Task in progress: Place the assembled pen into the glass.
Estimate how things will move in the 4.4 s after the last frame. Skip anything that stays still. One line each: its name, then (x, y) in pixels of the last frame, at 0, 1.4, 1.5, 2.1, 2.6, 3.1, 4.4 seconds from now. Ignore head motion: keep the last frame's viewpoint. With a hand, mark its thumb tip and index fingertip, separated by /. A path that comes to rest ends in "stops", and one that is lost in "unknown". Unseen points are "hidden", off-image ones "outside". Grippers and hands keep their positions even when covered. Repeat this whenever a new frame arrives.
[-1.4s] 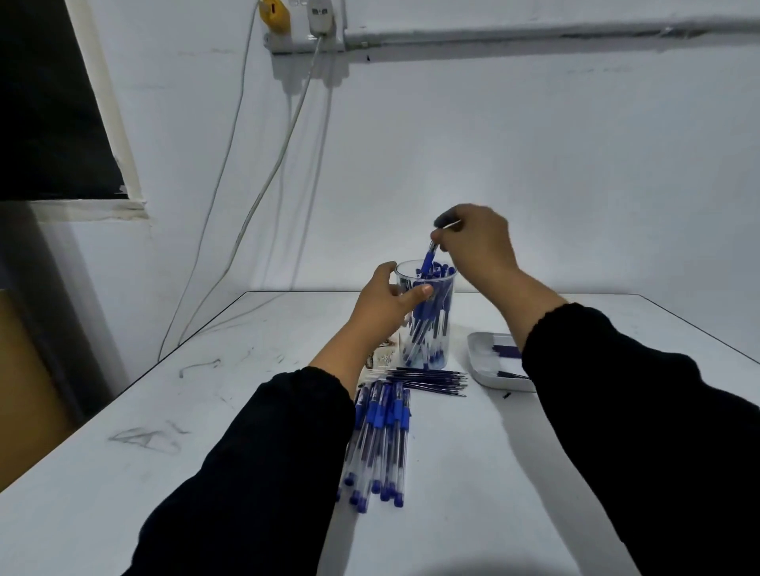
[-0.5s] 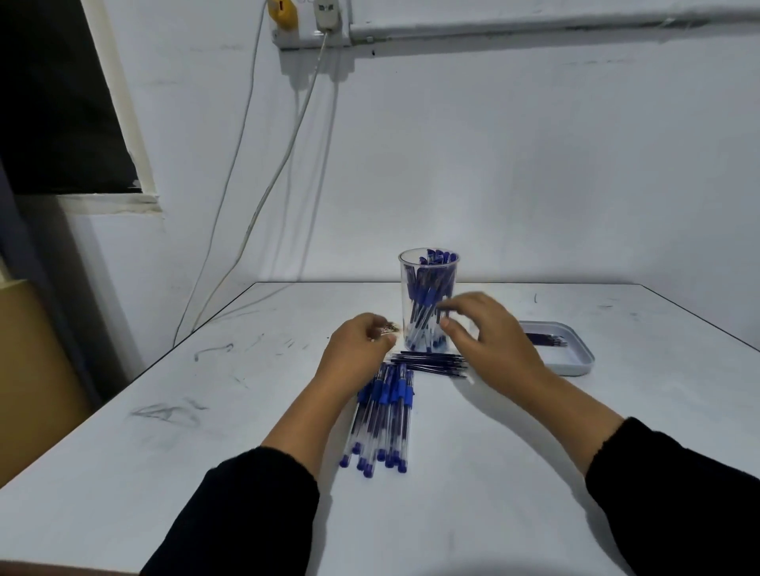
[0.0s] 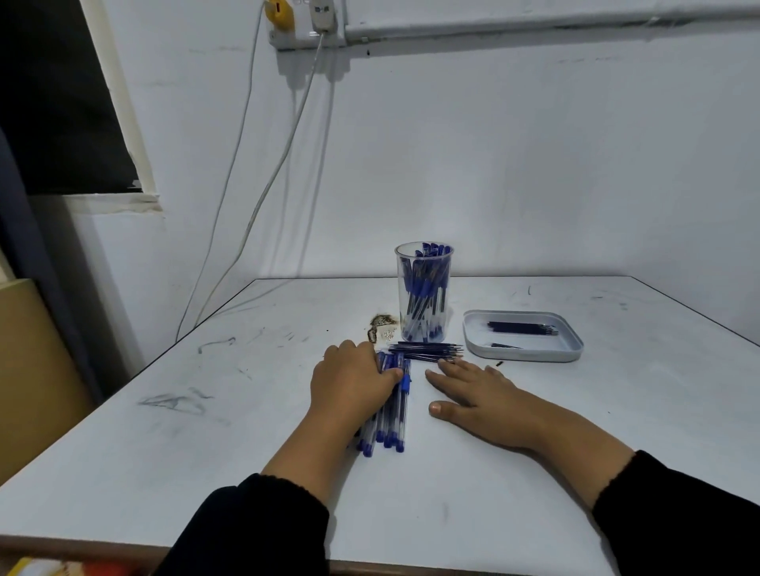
clear pen with blue grip: (366, 410) (385, 369) (384, 368) (359, 359) (382, 355) (382, 353) (368, 353)
small metal pen tip: hidden hidden hidden hidden (433, 350) (433, 350) (461, 358)
left hand: (399, 362)/(374, 365) (432, 362)/(429, 364) (436, 360)/(430, 363) (396, 338)/(402, 332) (412, 354)/(418, 347) (409, 353)/(418, 346) (395, 352)/(407, 344)
right hand: (430, 402)/(424, 366) (437, 366)/(424, 355) (441, 364)/(428, 358) (456, 364)/(450, 362) (431, 336)/(426, 363) (431, 340)/(424, 348) (460, 360)/(454, 358)

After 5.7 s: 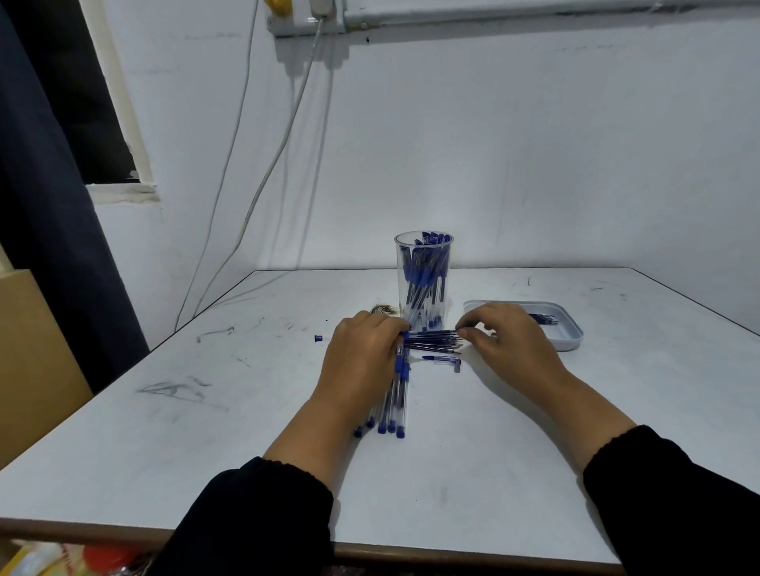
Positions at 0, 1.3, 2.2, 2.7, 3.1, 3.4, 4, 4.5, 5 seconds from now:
blue ink refill: hidden hidden (511, 317) (512, 317) (493, 302) (453, 329) (453, 330) (452, 330) (434, 335)
left hand: (387, 344)/(402, 330) (371, 347)/(391, 330) (384, 348)/(405, 332) (384, 349)/(405, 331) (393, 343)/(408, 328) (396, 337)/(404, 325) (401, 334)/(404, 326) (401, 334)/(404, 327) (409, 333)/(410, 332)
right hand: (462, 327)/(457, 329) (462, 317)/(454, 319) (502, 335)/(495, 332) (509, 326)/(501, 326) (482, 300)/(467, 297) (454, 329)/(439, 322) (456, 328)/(445, 321) (455, 329)/(444, 322) (442, 335)/(428, 302)

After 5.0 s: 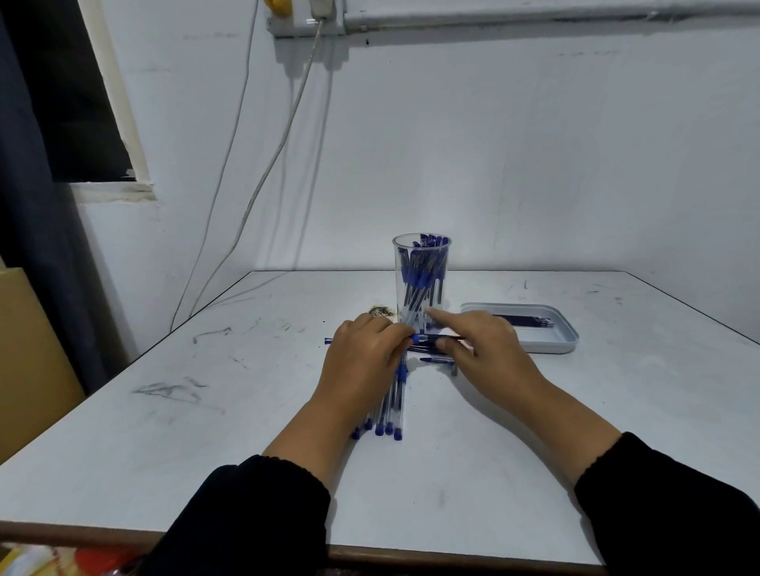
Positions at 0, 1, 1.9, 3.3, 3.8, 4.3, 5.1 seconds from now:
clear pen cap with blue clip: (438, 361) (438, 361) (438, 361) (438, 361) (438, 361) (439, 363) (429, 348)
small metal pen tip: (452, 371) (452, 371) (439, 340) (440, 345) (436, 342) hidden hidden
left hand: (406, 335)/(408, 334) (404, 334)/(407, 334) (413, 338)/(412, 336) (424, 343)/(423, 334) (416, 339)/(415, 333) (398, 335)/(400, 331) (398, 351)/(407, 340)
right hand: (440, 337)/(426, 305) (454, 344)/(446, 349) (442, 336)/(437, 340) (437, 325)/(440, 369) (441, 335)/(437, 349) (450, 362)/(448, 359) (439, 348)/(434, 341)

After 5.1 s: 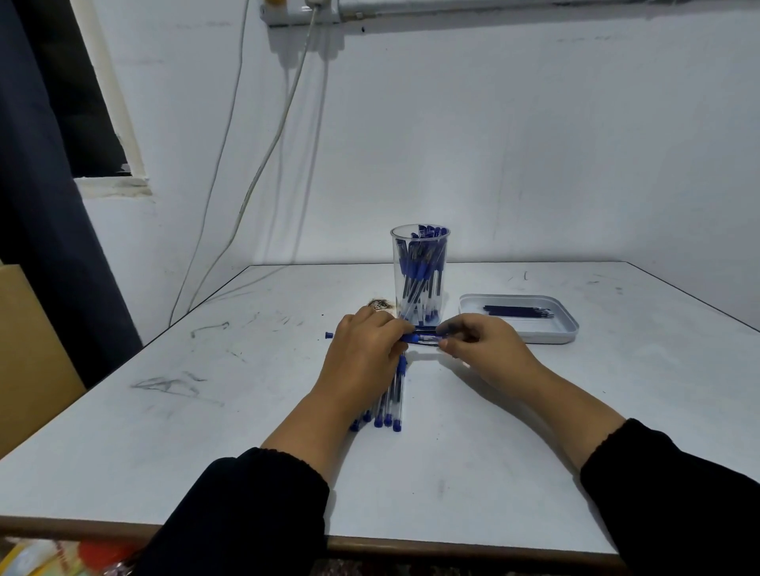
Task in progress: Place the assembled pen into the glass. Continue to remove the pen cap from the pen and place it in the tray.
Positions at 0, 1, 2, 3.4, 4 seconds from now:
clear pen with blue grip: (379, 337) (385, 332) (387, 332) (416, 272) hidden
left hand: (397, 343)/(405, 331) (411, 329)/(411, 330) (414, 327)/(413, 329) (432, 251)/(392, 225) (387, 312)/(392, 302)
right hand: (438, 339)/(433, 332) (448, 334)/(436, 330) (447, 330)/(436, 330) (404, 208)/(416, 240) (426, 310)/(411, 305)

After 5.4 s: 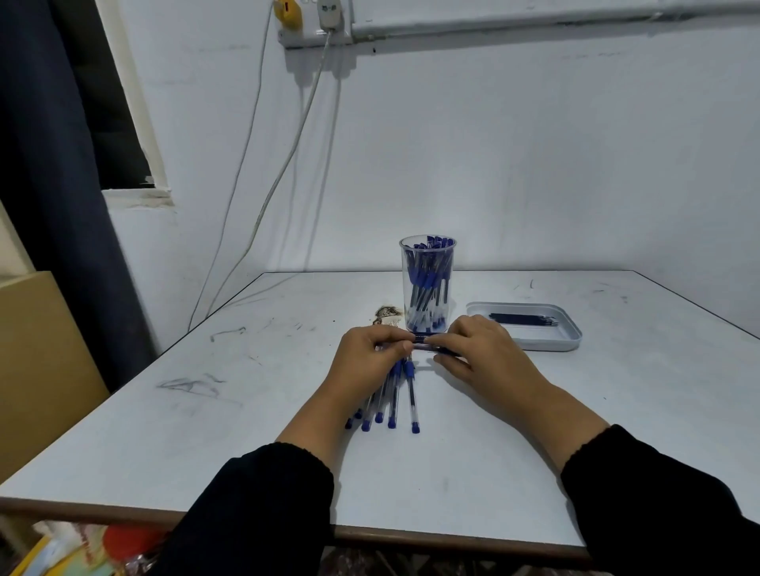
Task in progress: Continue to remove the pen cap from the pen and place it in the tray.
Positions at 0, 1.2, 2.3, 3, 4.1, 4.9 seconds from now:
clear pen with blue grip: (375, 380) (388, 351) (375, 341) (385, 342) (385, 344) (375, 342)
small metal pen tip: hidden hidden hidden (436, 341) (435, 345) (465, 363)
left hand: (410, 342)/(419, 336) (431, 347)/(427, 353) (404, 339)/(409, 334) (421, 340)/(418, 340) (418, 343)/(418, 341) (410, 342)/(412, 340)
right hand: (437, 356)/(428, 340) (437, 350)/(432, 344) (448, 334)/(441, 338) (437, 333)/(429, 346) (439, 350)/(434, 341) (476, 363)/(462, 362)

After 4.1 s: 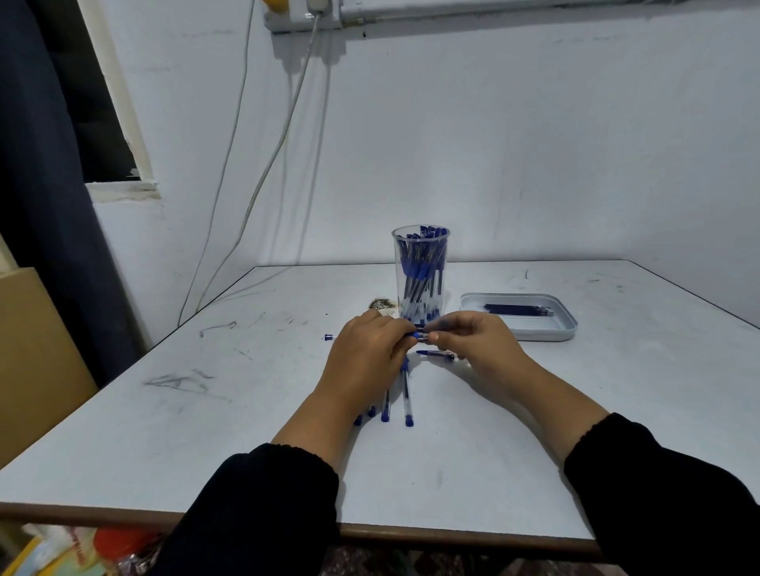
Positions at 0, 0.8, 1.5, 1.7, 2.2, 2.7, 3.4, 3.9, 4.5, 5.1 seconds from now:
clear pen with blue grip: (378, 336) (368, 334) (374, 335) (371, 334) (334, 323) (340, 324) (343, 327) (370, 329) stops
small metal pen tip: (429, 336) (460, 354) stops
thin pen refill: hidden hidden (400, 335) (405, 334) (449, 317) (430, 327) (426, 327) hidden hidden hidden
blue ink refill: hidden hidden hidden hidden hidden hidden hidden hidden (507, 307) (457, 326)
left hand: (412, 335)/(412, 333) (403, 334)/(405, 332) (408, 337)/(411, 332) (403, 336)/(408, 331) (364, 318)/(369, 313) (370, 319)/(376, 315) (377, 319)/(380, 315) (400, 332)/(404, 327) stops
right hand: (433, 342)/(428, 333) (471, 354)/(456, 354) (438, 334)/(429, 331) (444, 330)/(436, 331) (497, 315)/(488, 318) (473, 317)/(468, 320) (462, 324)/(459, 321) (504, 323)/(502, 321) (501, 309)/(496, 307) (455, 330)/(435, 323)

